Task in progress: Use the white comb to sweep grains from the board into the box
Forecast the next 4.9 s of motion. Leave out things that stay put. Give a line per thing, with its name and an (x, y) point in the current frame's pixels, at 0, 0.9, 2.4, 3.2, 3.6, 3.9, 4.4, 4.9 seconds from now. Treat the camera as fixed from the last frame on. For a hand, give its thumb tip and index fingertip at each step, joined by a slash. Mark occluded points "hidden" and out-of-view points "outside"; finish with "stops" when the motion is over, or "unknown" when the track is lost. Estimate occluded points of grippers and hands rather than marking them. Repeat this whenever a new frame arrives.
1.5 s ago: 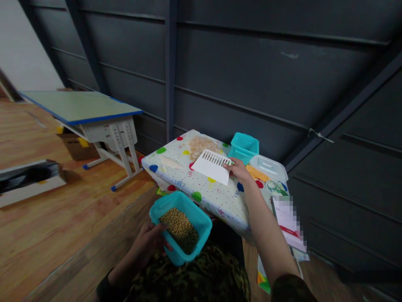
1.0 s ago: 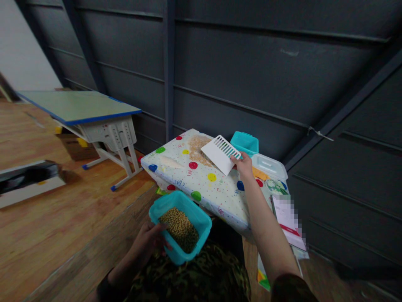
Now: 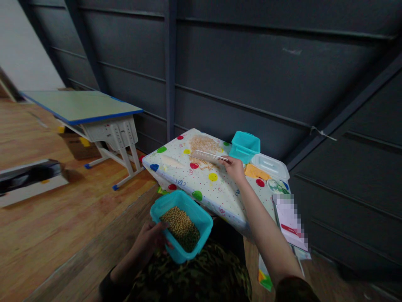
white slotted plastic comb: (210, 157) (210, 160) (210, 158) (210, 160) (212, 156) (238, 170) (229, 181) (225, 181)
right hand: (219, 160)/(218, 160) (218, 161)/(219, 162) (221, 160)/(220, 161) (219, 162)/(219, 163) (223, 157)/(224, 159) (248, 177)/(247, 179) (236, 192)/(233, 189) (231, 194)/(228, 189)

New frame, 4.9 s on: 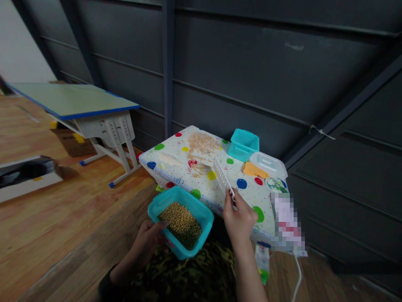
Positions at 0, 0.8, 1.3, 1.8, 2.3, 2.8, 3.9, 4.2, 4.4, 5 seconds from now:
white slotted plastic comb: (224, 180) (228, 195) (223, 195) (212, 182) (206, 198) (209, 181) (205, 180) (211, 187) (212, 197) (206, 185)
left hand: (173, 221)/(166, 238) (175, 219)/(169, 235) (177, 218)/(167, 234) (172, 216)/(167, 232) (173, 217)/(163, 232) (171, 215)/(165, 229) stops
right hand: (230, 193)/(227, 188) (238, 210)/(236, 206) (233, 209)/(230, 206) (225, 193)/(217, 190) (222, 212)/(214, 209) (221, 190)/(214, 187) (218, 188)/(211, 186) (222, 198)/(215, 195) (225, 215)/(217, 210) (219, 198)/(212, 195)

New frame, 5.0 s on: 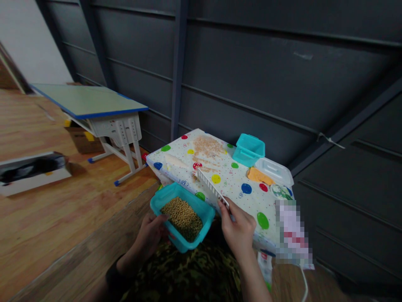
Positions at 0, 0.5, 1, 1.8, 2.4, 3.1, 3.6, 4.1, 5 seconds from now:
white slotted plastic comb: (211, 188) (209, 183) (204, 196) (203, 168) (203, 170) (206, 171) (209, 173) (211, 180) (221, 204)
right hand: (224, 201)/(216, 198) (223, 193)/(216, 191) (219, 206)/(213, 204) (212, 176)/(208, 173) (213, 175)/(208, 172) (220, 177)/(216, 176) (221, 179)/(218, 179) (224, 184)/(220, 185) (233, 218)/(231, 216)

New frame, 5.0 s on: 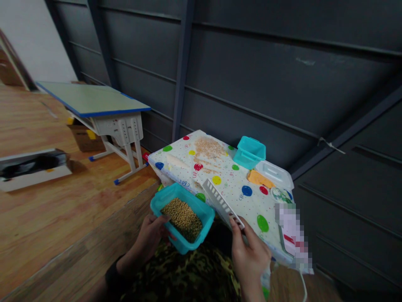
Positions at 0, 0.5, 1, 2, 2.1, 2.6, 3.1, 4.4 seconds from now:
white slotted plastic comb: (222, 206) (218, 197) (215, 196) (218, 200) (219, 196) (216, 194) (211, 195) (223, 170)
right hand: (233, 220)/(231, 217) (230, 213)/(227, 210) (227, 210)/(223, 208) (229, 210)/(228, 208) (229, 210)/(228, 206) (226, 208)/(224, 205) (224, 206)/(221, 205) (239, 176)/(237, 179)

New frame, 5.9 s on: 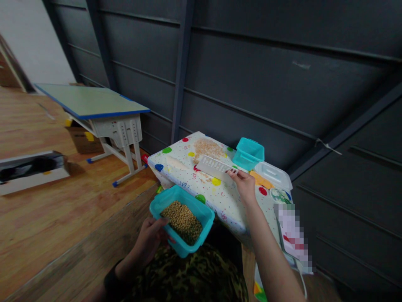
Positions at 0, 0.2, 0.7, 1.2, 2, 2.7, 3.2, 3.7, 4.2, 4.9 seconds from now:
white slotted plastic comb: (217, 168) (215, 169) (213, 172) (215, 175) (217, 177) (219, 179) (220, 181) (239, 191) (234, 202) (228, 210)
teal plastic box of beans: (182, 221) (183, 221) (183, 221) (185, 223) (186, 223) (187, 224) stops
left hand: (170, 218)/(163, 236) (170, 218)/(163, 234) (171, 219)/(164, 235) (173, 219)/(167, 237) (175, 222)/(169, 237) stops
right hand: (227, 171)/(228, 171) (226, 171)/(227, 171) (226, 173)/(226, 173) (227, 176)/(228, 177) (230, 179)/(231, 182) (232, 181)/(235, 186) (234, 183)/(236, 186) (252, 196)/(252, 202) (248, 214)/(248, 215) (242, 217)/(243, 218)

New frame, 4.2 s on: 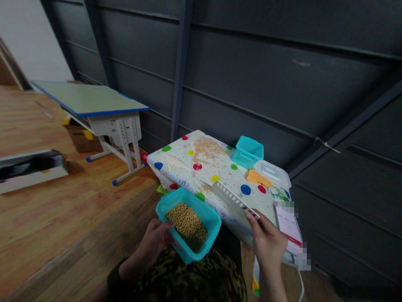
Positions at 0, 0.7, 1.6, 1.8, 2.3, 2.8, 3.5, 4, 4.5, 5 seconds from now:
white slotted plastic comb: (233, 200) (227, 208) (226, 200) (222, 198) (224, 196) (228, 192) (227, 194) (239, 192) (246, 187) (236, 192)
right hand: (247, 212)/(247, 212) (242, 215)/(242, 216) (241, 209)/(242, 210) (234, 206)/(234, 206) (238, 203)/(238, 204) (241, 197)/(240, 199) (240, 197)/(240, 198) (251, 197)/(250, 198) (259, 192)/(258, 195) (250, 199)/(250, 200)

